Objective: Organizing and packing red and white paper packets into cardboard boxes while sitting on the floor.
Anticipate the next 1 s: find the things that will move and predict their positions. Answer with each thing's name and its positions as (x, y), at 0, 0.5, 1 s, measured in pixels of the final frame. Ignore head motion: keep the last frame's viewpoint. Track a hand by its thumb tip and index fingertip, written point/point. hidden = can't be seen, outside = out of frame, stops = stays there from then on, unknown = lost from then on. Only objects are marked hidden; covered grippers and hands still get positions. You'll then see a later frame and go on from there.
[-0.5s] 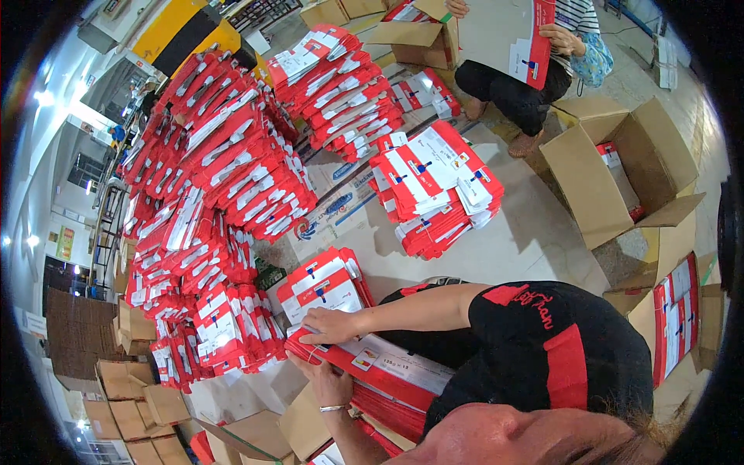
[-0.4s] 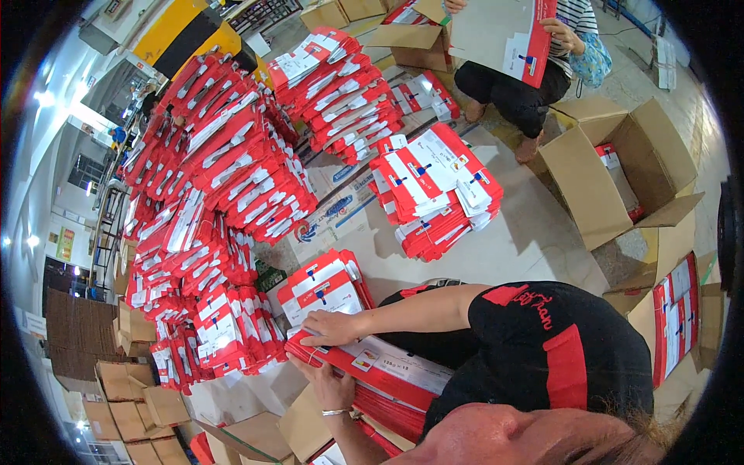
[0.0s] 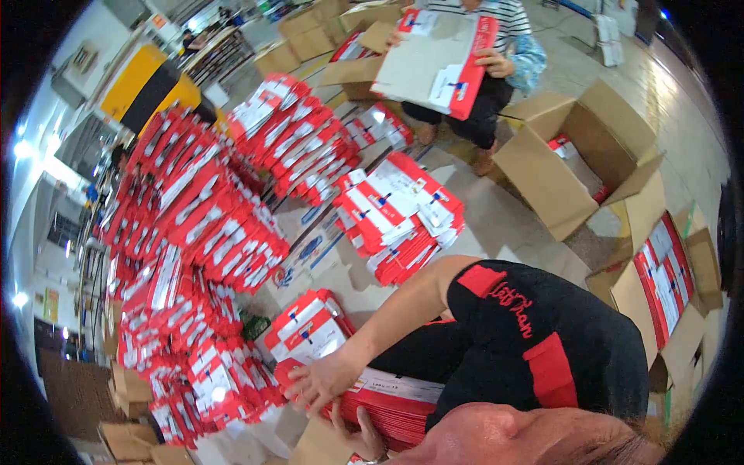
bundle of red and white paper packets: (374, 387) (359, 383) (351, 378)
bundle of red and white paper packets: (384, 421) (358, 407) (364, 420)
left hand: (369, 410)/(351, 404) (367, 400)/(322, 409) (361, 427)/(339, 423)
right hand: (326, 400)/(304, 413) (370, 386)/(355, 397) (336, 344)/(312, 342)

